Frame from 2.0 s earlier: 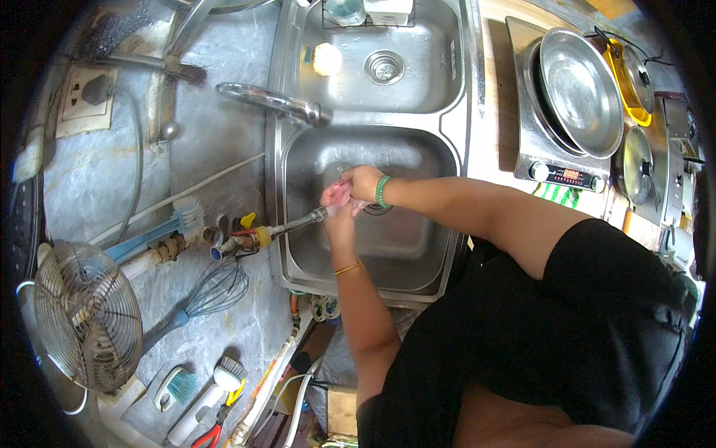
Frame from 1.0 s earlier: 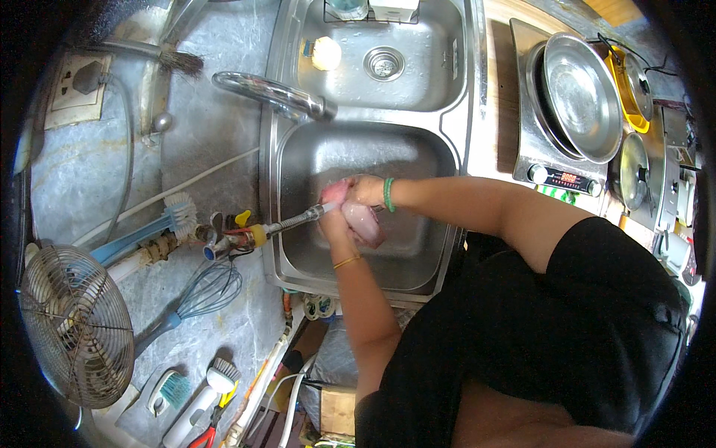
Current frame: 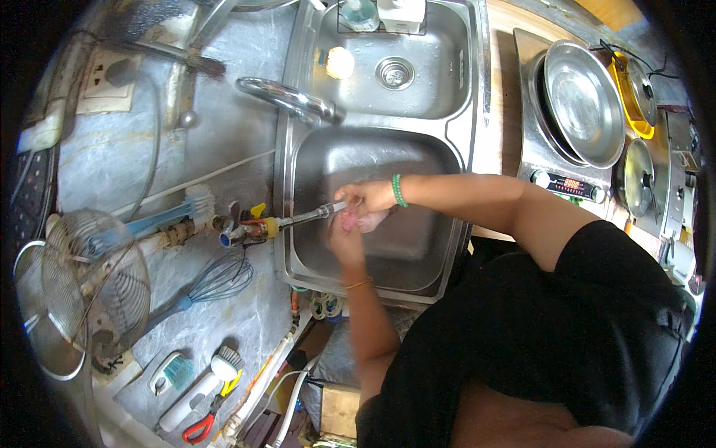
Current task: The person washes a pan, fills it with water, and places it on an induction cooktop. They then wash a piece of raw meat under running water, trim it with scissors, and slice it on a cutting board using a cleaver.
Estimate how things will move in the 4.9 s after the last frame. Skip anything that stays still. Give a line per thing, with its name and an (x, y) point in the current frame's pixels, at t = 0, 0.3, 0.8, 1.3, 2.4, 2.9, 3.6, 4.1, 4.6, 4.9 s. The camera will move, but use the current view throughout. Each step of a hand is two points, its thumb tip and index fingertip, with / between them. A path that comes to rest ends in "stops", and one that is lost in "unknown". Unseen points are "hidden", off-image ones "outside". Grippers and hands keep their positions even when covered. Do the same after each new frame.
piece of raw meat: (359, 217) (361, 230) (400, 222) (394, 209) (360, 248) (377, 240) (367, 252) (370, 260) (383, 260) (387, 252)
red and yellow scissors: (213, 411) (213, 411) (213, 411) (210, 381) (433, 279) (417, 264) (420, 261) (421, 263) (426, 266) (425, 268)
left hand: (354, 218)/(344, 206) (362, 232)/(361, 231) (395, 217)/(390, 213) (398, 209)/(395, 209) (356, 262)/(344, 251) (378, 267)/(368, 254) (381, 276)/(376, 268) (385, 279)/(378, 275) (387, 279)/(380, 279) (395, 280)/(395, 278)
right hand: (356, 214)/(341, 204) (389, 219)/(375, 211) (281, 371)/(254, 375) (231, 361)/(218, 360) (435, 273)/(420, 275) (416, 267)/(405, 263) (421, 274)/(410, 264) (425, 275)/(416, 269) (437, 268)/(414, 272) (430, 277)/(417, 273)

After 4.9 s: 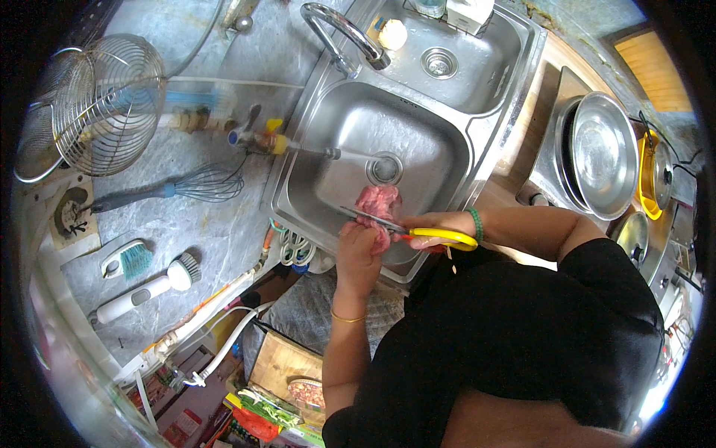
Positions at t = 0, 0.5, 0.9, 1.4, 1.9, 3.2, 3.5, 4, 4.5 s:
piece of raw meat: (377, 212) (375, 224) (363, 185) (372, 155) (368, 171) (372, 179) (377, 185) (376, 188) (375, 175)
red and yellow scissors: (409, 233) (387, 180) (419, 188) (414, 166) (381, 143) (381, 143) (371, 155) (388, 153) (396, 142)
left hand: (375, 242)/(376, 238) (368, 227)/(365, 221) (345, 189)/(336, 175) (343, 138)/(352, 134) (347, 165)/(351, 155) (353, 165)/(366, 161) (375, 187)/(381, 169) (368, 204)/(368, 173) (367, 186)/(367, 164)
right hand: (411, 247)/(398, 243) (388, 191)/(376, 191) (410, 193)/(410, 192) (401, 175)/(403, 168) (368, 156)/(367, 140) (373, 164)/(372, 137) (376, 170)/(365, 141) (382, 174)/(369, 166) (390, 164)/(368, 144)

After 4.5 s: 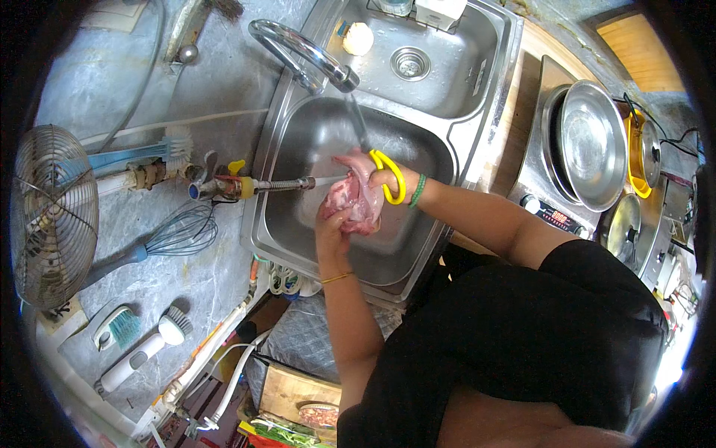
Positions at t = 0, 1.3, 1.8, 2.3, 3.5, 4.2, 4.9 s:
piece of raw meat: (355, 196) (346, 174) (345, 184) (346, 186) (346, 207) (317, 251) (340, 222)
red and yellow scissors: (374, 158) (358, 155) (356, 164) (354, 169) (359, 202) (358, 212) (391, 182)
left hand: (348, 210)/(345, 185) (352, 188)/(341, 168) (340, 179)/(326, 168) (336, 173)/(327, 168) (340, 196)/(344, 189) (315, 267)/(303, 234) (337, 233)/(333, 217)
right hand: (370, 184)/(343, 163) (346, 162)/(338, 160) (340, 176)/(330, 180) (346, 180)/(334, 181) (383, 209)/(338, 199) (370, 222)/(341, 207) (400, 191)/(377, 178)

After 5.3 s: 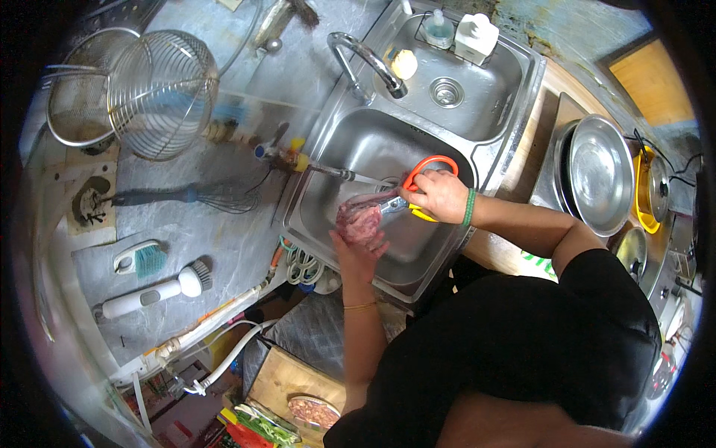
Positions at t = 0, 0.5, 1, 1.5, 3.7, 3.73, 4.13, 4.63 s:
piece of raw meat: (360, 218) (342, 210) (345, 203) (366, 217) (361, 217) (362, 217) (372, 221) (365, 213)
red and yellow scissors: (414, 195) (441, 209) (421, 229) (416, 227) (427, 220) (427, 220) (425, 221) (415, 220)
left hand: (347, 228)/(356, 216) (339, 229)/(329, 201) (337, 227)/(328, 193) (368, 238)/(343, 201) (345, 212)/(341, 200) (346, 213)/(340, 200) (358, 223)/(357, 198) (365, 229)/(341, 214)
right hand: (419, 206)/(402, 193) (446, 226)/(433, 202) (427, 239)/(410, 235) (421, 239)/(404, 226) (430, 246)/(414, 216) (430, 246)/(414, 218) (429, 240)/(410, 218) (422, 236)/(403, 219)

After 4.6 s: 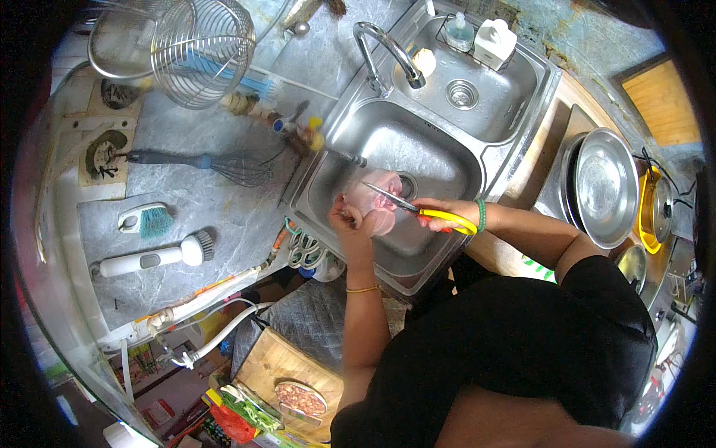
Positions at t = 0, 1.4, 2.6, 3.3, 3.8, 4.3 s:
piece of raw meat: (373, 200) (362, 208) (394, 214) (383, 218) (349, 215) (364, 233)
red and yellow scissors: (422, 212) (412, 206) (168, 289) stops
small wooden cutting board: (661, 104) (661, 104) (661, 104) (661, 104) (652, 83) (629, 88)
left hand: (371, 217)/(349, 200) (362, 206)/(360, 200) (395, 207)/(388, 196) (386, 217)/(394, 200) (339, 223)/(331, 198) (355, 264)/(328, 229)
right hand: (427, 227)/(410, 211) (424, 214)/(401, 195) (314, 110)/(308, 89) (650, 117)/(657, 118) (674, 117)/(670, 116) (675, 128)/(663, 117)

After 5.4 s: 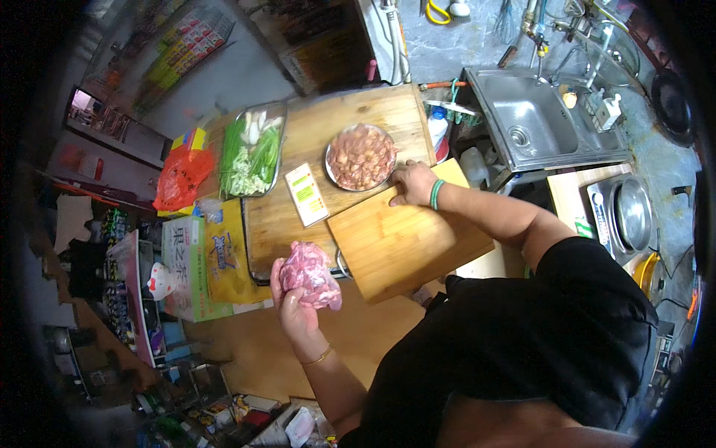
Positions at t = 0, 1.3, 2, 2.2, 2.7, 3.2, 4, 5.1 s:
piece of raw meat: (310, 276) (404, 202) (404, 202) (404, 202) (404, 202) (399, 200) (388, 206) (414, 172)
small wooden cutting board: (409, 231) (408, 203) (419, 198) stops
cleaver: hidden hidden hidden hidden (691, 198) (673, 188) (462, 142) (500, 132)
left hand: (300, 292)/(278, 259) (397, 267)/(386, 237) (401, 195)/(398, 188) (433, 193)/(426, 186) (399, 220)/(379, 220) (413, 222)/(403, 199) (433, 228)/(436, 222) (400, 188)/(402, 182)
right hand: (396, 201)/(397, 181) (398, 89)/(400, 86) (626, 207)/(631, 206) (656, 205)/(657, 208) (676, 185)/(674, 192) (674, 180)/(673, 176) (490, 193)/(486, 181) (506, 193)/(505, 182)

